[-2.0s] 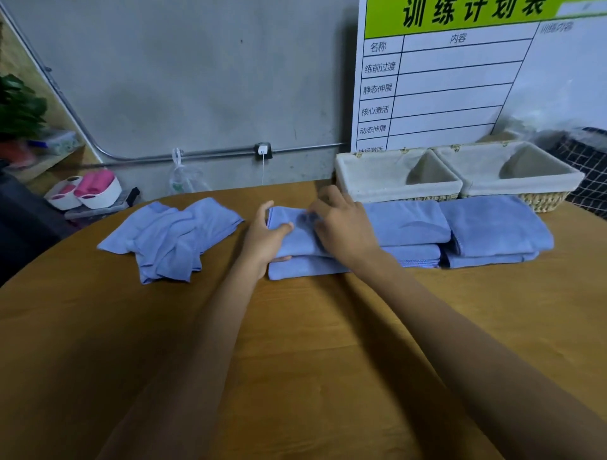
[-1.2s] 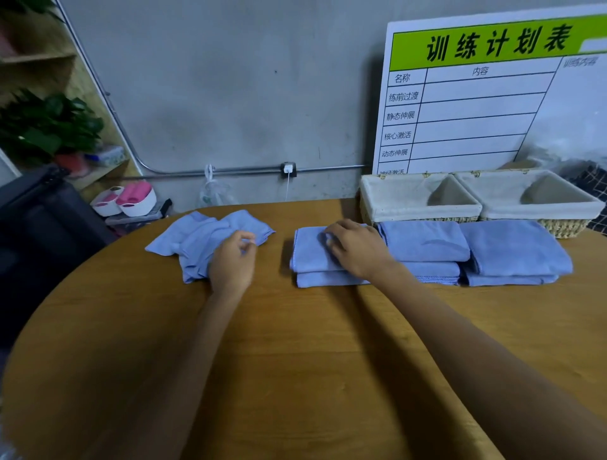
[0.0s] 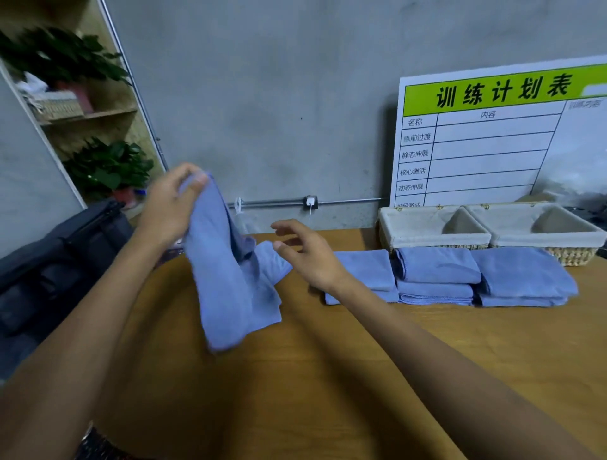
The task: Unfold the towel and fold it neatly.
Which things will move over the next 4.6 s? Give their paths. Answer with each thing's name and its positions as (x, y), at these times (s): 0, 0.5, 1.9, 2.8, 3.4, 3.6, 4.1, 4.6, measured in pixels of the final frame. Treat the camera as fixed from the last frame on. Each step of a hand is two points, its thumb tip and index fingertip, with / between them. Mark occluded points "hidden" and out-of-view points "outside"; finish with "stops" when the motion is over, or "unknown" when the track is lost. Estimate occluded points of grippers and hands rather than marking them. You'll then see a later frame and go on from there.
blue towel with YOGA FITNESS print: (226, 270) (191, 230) (281, 279) (268, 272) (298, 301) (296, 300) (323, 268) (346, 280)
left hand: (203, 175)/(206, 187) (152, 74)/(160, 81) (200, 197)/(184, 213) (171, 177)/(166, 187) (303, 232)/(294, 250) (286, 222)/(273, 227) (266, 202)/(248, 210) (275, 209)/(260, 214)
right hand: (275, 244)/(272, 228) (217, 248)/(225, 249) (309, 233)/(324, 239) (325, 251)/(343, 254) (306, 238)/(318, 241) (320, 239)/(333, 245) (366, 188)/(385, 190) (397, 226)/(417, 228)

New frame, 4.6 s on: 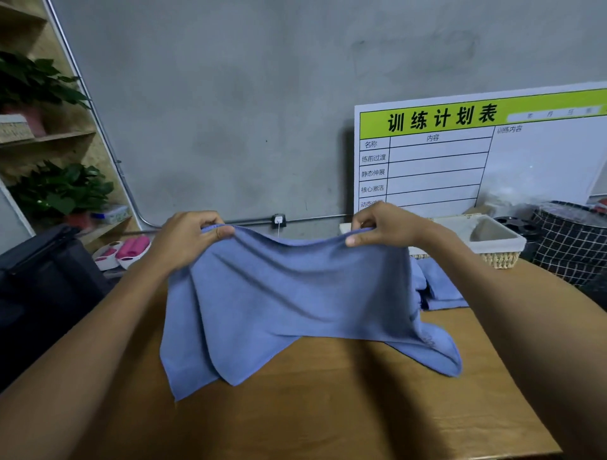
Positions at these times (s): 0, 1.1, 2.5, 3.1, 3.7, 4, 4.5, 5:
blue towel with YOGA FITNESS print: (303, 294) (347, 309) (347, 400) (349, 395) (349, 396) (345, 395) stops
left hand: (235, 230)/(220, 235) (244, 191)/(228, 199) (268, 351)/(265, 329) (270, 354)/(265, 327) (270, 356)/(257, 327) (268, 355)/(257, 326) (267, 353)/(257, 325) (264, 346)/(261, 337)
right hand: (346, 242)/(364, 243) (417, 198)/(456, 200) (400, 325)/(404, 323) (410, 336)/(404, 318) (414, 342)/(408, 318) (415, 345)/(414, 318) (413, 338)/(414, 312) (417, 329)/(416, 322)

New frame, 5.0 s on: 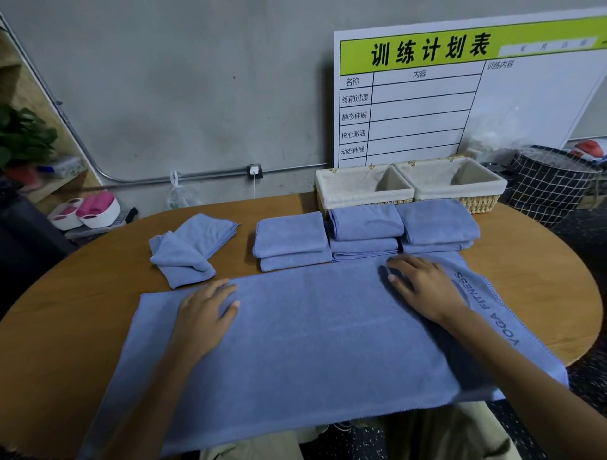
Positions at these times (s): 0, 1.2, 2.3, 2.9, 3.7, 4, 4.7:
blue towel with YOGA FITNESS print: (318, 341) (322, 343) (317, 334) (311, 314) (320, 341) (316, 340) (314, 306)
left hand: (234, 300)/(233, 291) (245, 284)/(242, 280) (223, 272)/(219, 274) (209, 253)/(209, 256) (203, 343)/(202, 339) (228, 347)/(229, 329) (205, 306)/(208, 307)
right hand: (392, 276)/(391, 268) (349, 273)/(345, 265) (366, 248)/(378, 248) (390, 217)/(392, 221) (425, 290)/(447, 306) (392, 319)/(396, 308) (416, 268)/(416, 271)

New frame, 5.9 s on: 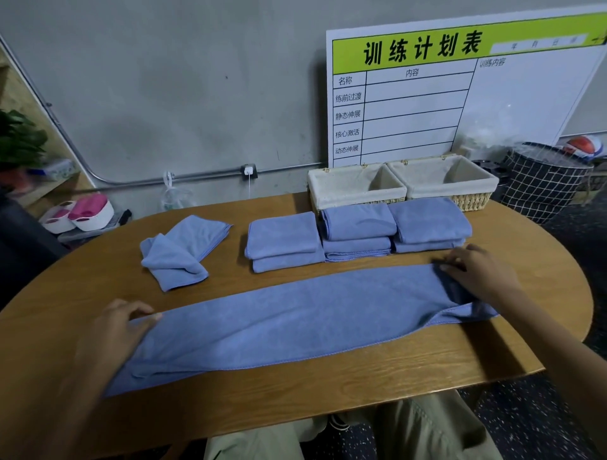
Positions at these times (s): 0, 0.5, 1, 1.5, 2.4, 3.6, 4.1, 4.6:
blue towel with YOGA FITNESS print: (308, 318) (307, 320) (307, 320) (306, 318) (306, 313) (307, 307) (308, 305) (310, 316)
left hand: (157, 318)/(155, 318) (158, 318)/(153, 313) (149, 305)/(144, 302) (148, 309)/(146, 300) (138, 301)/(131, 301) (142, 294)/(138, 280) (143, 289)/(143, 287) (147, 307)/(144, 302)
right hand: (443, 265)/(448, 264) (442, 268)/(446, 261) (452, 255)/(451, 252) (445, 248)/(451, 251) (450, 251)/(447, 252) (458, 255)/(451, 255) (458, 262)/(452, 262) (463, 255)/(460, 256)

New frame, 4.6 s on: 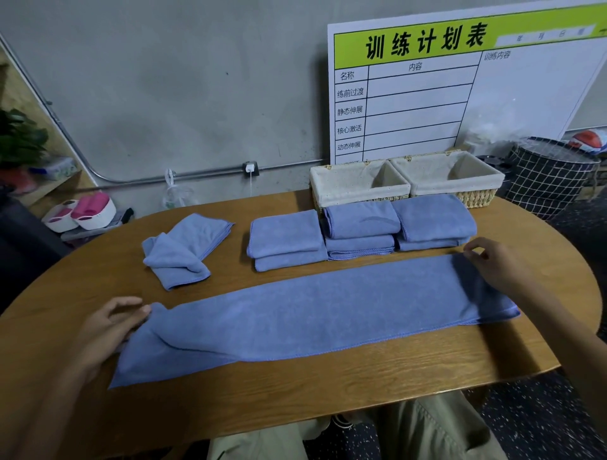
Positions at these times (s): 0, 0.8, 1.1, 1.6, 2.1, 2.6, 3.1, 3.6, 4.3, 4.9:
blue towel with YOGA FITNESS print: (313, 315) (310, 314) (311, 314) (313, 308) (318, 308) (314, 308) (316, 309) (316, 309) (307, 312) (325, 309)
left hand: (149, 306)/(146, 301) (148, 297)/(146, 285) (155, 296)/(155, 289) (160, 291)/(158, 286) (151, 306)/(150, 301) (140, 313)/(145, 311) (233, 315)/(229, 294) (231, 322)/(218, 293) (400, 303)/(402, 302) (511, 316)/(496, 303)
right hand: (468, 252)/(465, 254) (466, 251)/(463, 250) (469, 252)/(464, 251) (474, 249)/(466, 252) (434, 258)/(432, 251) (372, 280)/(372, 270) (370, 281)/(371, 272) (446, 277)/(445, 257) (466, 260)/(479, 263) (470, 253)/(478, 254)

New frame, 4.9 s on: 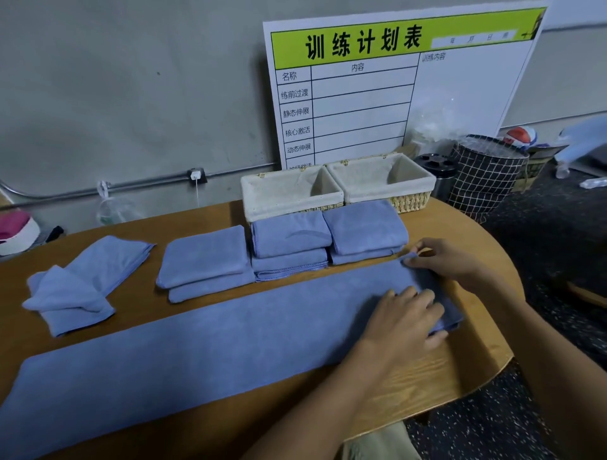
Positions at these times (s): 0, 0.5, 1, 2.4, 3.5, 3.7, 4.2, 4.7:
blue towel with YOGA FITNESS print: (251, 340) (249, 341) (236, 343) (183, 345) (145, 372) (161, 366) (149, 369) (141, 372)
left hand: (441, 331)/(427, 317) (449, 337)/(438, 327) (414, 302)/(401, 312) (103, 329)/(94, 352) (0, 426)/outside (13, 435)/(31, 399) (263, 390)/(235, 376) (249, 382)/(232, 387)
right hand: (403, 263)/(412, 262) (404, 258)/(403, 257) (407, 248)/(400, 250) (123, 261)/(130, 268) (160, 311)/(165, 313) (231, 304)/(232, 300) (234, 306)/(238, 303) (236, 299)/(237, 294)

